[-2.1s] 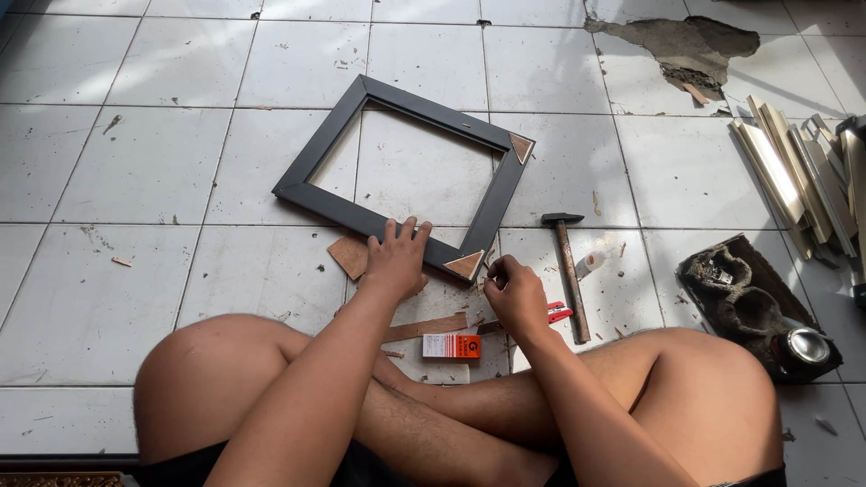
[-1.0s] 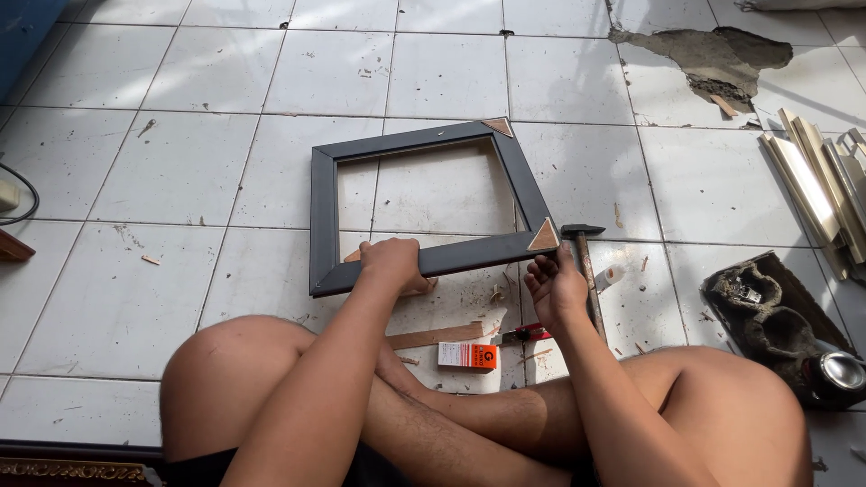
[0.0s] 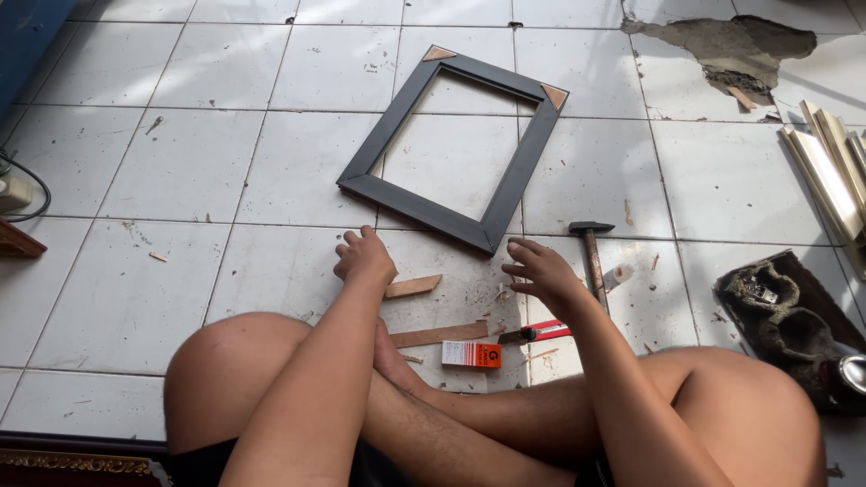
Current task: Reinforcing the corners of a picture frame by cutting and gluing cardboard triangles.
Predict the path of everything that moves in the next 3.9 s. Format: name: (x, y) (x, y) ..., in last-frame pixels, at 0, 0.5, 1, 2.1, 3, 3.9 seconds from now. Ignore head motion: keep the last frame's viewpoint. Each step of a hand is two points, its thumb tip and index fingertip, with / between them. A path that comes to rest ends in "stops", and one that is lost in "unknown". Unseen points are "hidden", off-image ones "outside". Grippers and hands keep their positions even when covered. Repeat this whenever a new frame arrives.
brown cardboard piece: (426, 265) (464, 266) (484, 290) (483, 288) (509, 288) (482, 280)
red utility knife: (544, 330) (535, 324) (511, 300) (501, 315) (529, 277) (596, 274)
left hand: (379, 271)/(365, 236) (449, 266)/(447, 255) (471, 310)/(466, 284) (467, 300)/(462, 287) (493, 289)/(494, 280) (471, 262)/(477, 265)
right hand: (511, 244)/(515, 241) (552, 332)/(548, 323) (517, 318)/(526, 313) (506, 330)/(516, 337) (512, 291)/(518, 290) (575, 257)/(583, 248)

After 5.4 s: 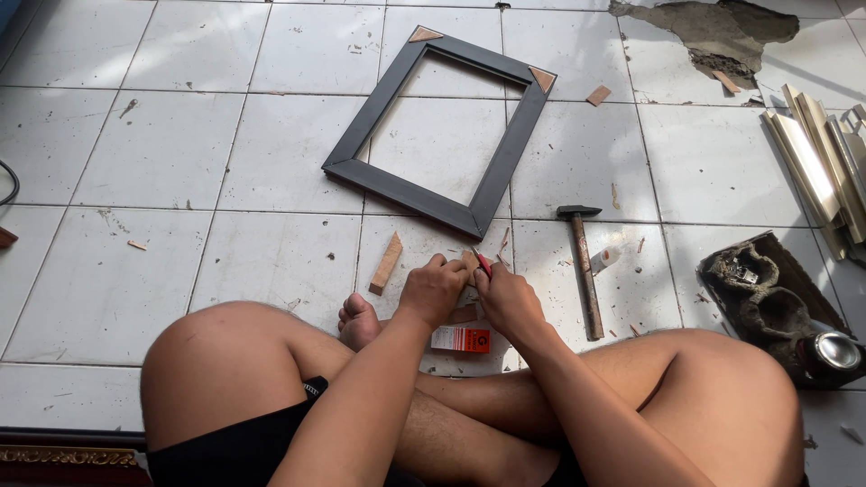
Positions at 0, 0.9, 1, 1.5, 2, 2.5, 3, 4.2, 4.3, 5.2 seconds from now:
brown cardboard piece: (468, 264) (465, 266) (466, 264) (479, 279) (471, 273) (461, 267) (456, 260) (465, 268) (466, 267) (475, 289)
red utility knife: (484, 265) (478, 264) (481, 266) (497, 308) (501, 307) (495, 265) (466, 257) (497, 312) (499, 310) (513, 272)
left hand: (453, 281)/(460, 281) (454, 269)/(457, 275) (463, 274)/(456, 274) (464, 286)/(460, 281) (465, 283)/(459, 273) (445, 280)/(452, 257) (444, 268)/(449, 274) (456, 274)/(444, 273) (456, 276)/(447, 268) (462, 281)/(469, 285)
right hand: (480, 273)/(491, 282) (474, 278)/(490, 285) (477, 276)/(492, 289) (496, 318)/(512, 331) (506, 316)/(515, 331) (490, 272)/(494, 281) (465, 265)/(478, 273) (496, 323)/(511, 335) (498, 320)/(511, 335) (488, 289)/(491, 293)

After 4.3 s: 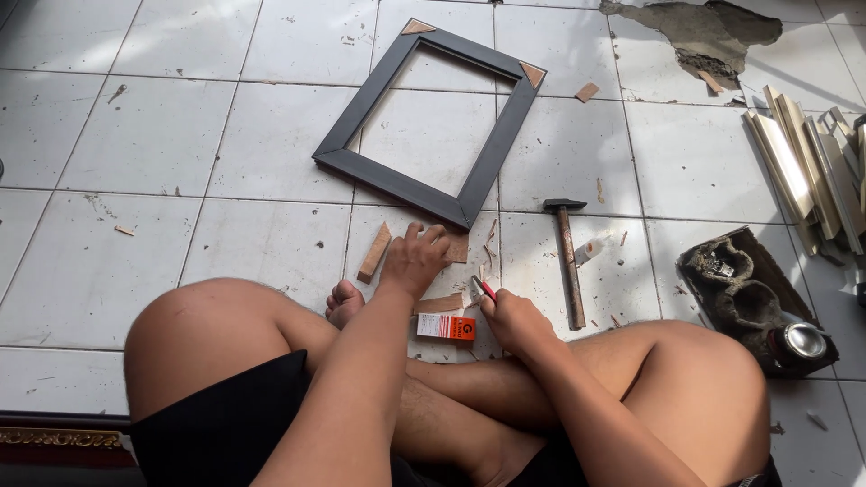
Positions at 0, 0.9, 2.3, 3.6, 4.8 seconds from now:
brown cardboard piece: (456, 249) (465, 267) (453, 259) (448, 260) (455, 263)
red utility knife: (487, 289) (502, 252) (485, 259) (474, 280) (477, 274)
left hand: (447, 257)/(438, 249) (452, 260)/(459, 264) (444, 252)/(455, 269) (439, 256)/(447, 269) (446, 258)/(454, 270)
right hand: (487, 298)/(499, 314) (477, 267)/(480, 272) (471, 261)/(479, 273) (475, 286)/(489, 298) (475, 281)/(492, 294)

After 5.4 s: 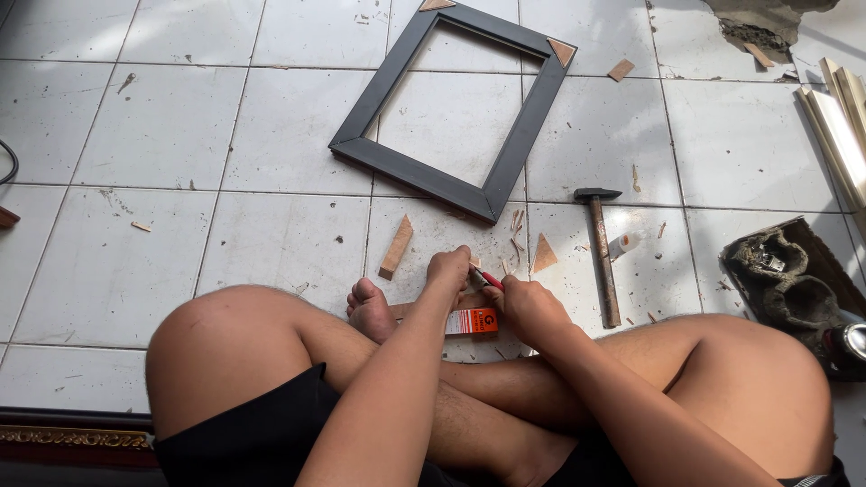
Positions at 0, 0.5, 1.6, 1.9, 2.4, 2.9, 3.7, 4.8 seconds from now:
brown cardboard piece: (474, 265) (499, 272) (474, 260) (474, 260) (474, 263) (475, 258) (498, 248) (471, 254)
red utility knife: (490, 280) (538, 265) (499, 289) (497, 287) (496, 281) (491, 269) (552, 248) (497, 274)
left hand: (465, 256)/(472, 269) (499, 267)/(497, 278) (461, 256)/(466, 270) (461, 256)/(466, 269) (465, 259)/(469, 271) (462, 255)/(467, 267) (507, 265)/(492, 271) (459, 264)/(465, 261)
right hand: (489, 290)/(507, 301) (514, 275)/(527, 288) (498, 285)/(514, 308) (495, 284)/(510, 306) (492, 280)/(510, 301) (488, 269)/(509, 290) (521, 253)/(527, 261) (494, 276)/(506, 291)

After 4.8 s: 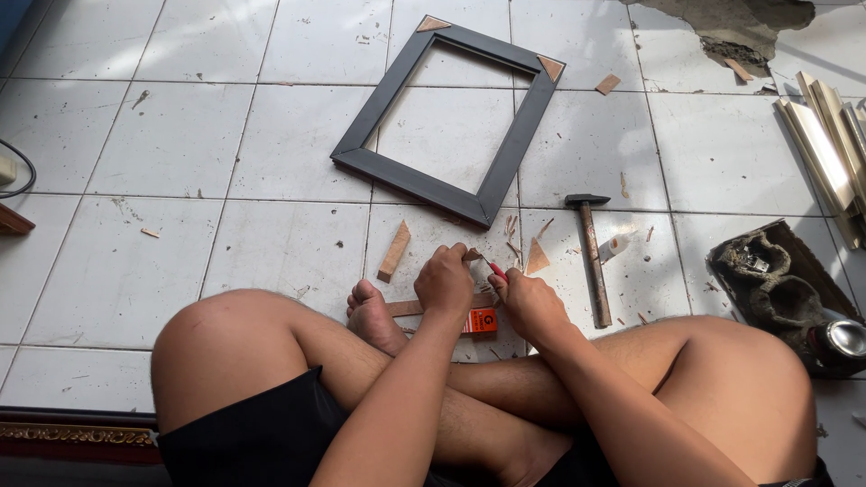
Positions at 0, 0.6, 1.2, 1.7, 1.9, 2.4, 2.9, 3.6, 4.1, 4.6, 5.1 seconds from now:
dark gray picture frame: (448, 119) (448, 119) (448, 118) (451, 146) stops
brown cardboard piece: (472, 256) (467, 250) (523, 230) (506, 230) (483, 242) (476, 241) (478, 242) (450, 223) (439, 221) stops
red utility knife: (497, 272) (502, 270) (525, 295) stops
small white glue bottle: (613, 248) (613, 248) (613, 248) (613, 248) (613, 248) (613, 248) (621, 244) (513, 243) (502, 249) stops
left hand: (460, 265)/(466, 263) (462, 262)/(459, 261) (495, 233)/(476, 203) (485, 298)/(465, 256) (457, 292)/(446, 274) (469, 297)/(471, 244) (469, 294)/(464, 241) (461, 290)/(455, 233) (455, 275)/(456, 234) stops
right hand: (495, 276)/(507, 292) (501, 276)/(516, 290) (545, 232)/(542, 235) (533, 229)/(532, 233) (508, 228)/(511, 228) (628, 164)/(602, 184) (611, 243)/(617, 240) (499, 248)/(509, 242) (491, 252)/(503, 251) stops

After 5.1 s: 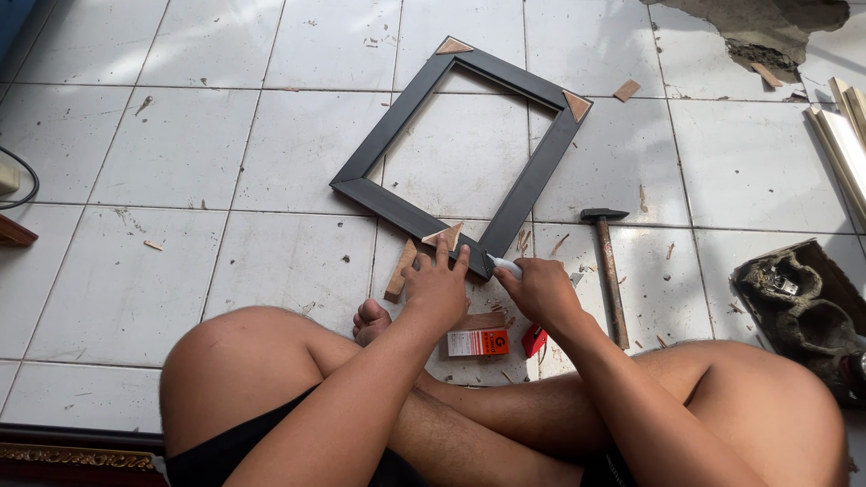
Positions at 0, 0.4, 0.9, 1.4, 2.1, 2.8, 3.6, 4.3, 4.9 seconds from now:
brown cardboard piece: (445, 237) (445, 237) (445, 234) (446, 235) (444, 236) (444, 236) (450, 233) (470, 246) (486, 259)
small white glue bottle: (507, 268) (515, 271) (506, 265) (509, 272) (496, 277) (491, 279) (498, 274) (637, 260) (631, 269)
left hand: (464, 297)/(460, 249) (464, 297)/(462, 249) (463, 296)/(461, 247) (460, 289)/(451, 243) (461, 292)/(449, 243) (461, 292)/(448, 244) (456, 275)/(449, 238) (462, 259)/(458, 242) (471, 275)/(476, 252)
right hand: (500, 272)/(512, 271) (506, 276)/(521, 275) (498, 268)/(512, 268) (500, 276)/(516, 278) (489, 281)/(506, 284) (485, 283)/(500, 292) (491, 279)/(503, 282) (631, 264)/(642, 257) (530, 282)/(546, 253)

